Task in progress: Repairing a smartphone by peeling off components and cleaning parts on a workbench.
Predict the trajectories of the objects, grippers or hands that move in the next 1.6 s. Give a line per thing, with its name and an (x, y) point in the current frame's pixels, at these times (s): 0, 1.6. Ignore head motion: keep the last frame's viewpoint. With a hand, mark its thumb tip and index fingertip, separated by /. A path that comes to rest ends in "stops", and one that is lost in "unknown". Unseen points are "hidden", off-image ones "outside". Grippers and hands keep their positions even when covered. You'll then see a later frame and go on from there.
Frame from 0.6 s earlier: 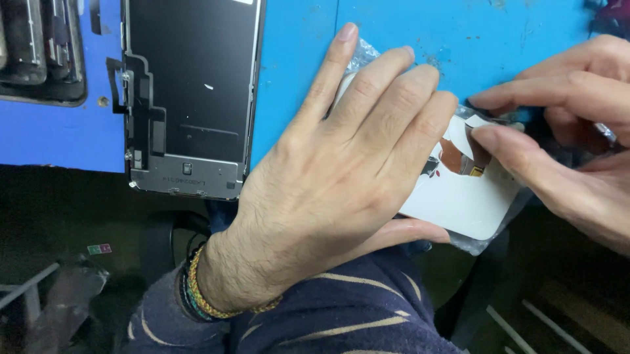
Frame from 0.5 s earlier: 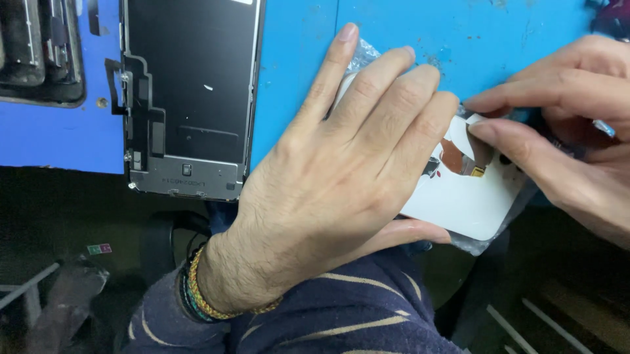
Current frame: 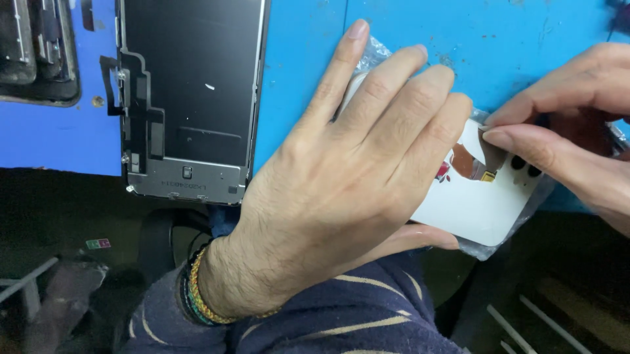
left hand: (459, 248)/(459, 98) (464, 266)/(496, 113)
right hand: (498, 143)/(505, 124) (575, 294)/(569, 292)

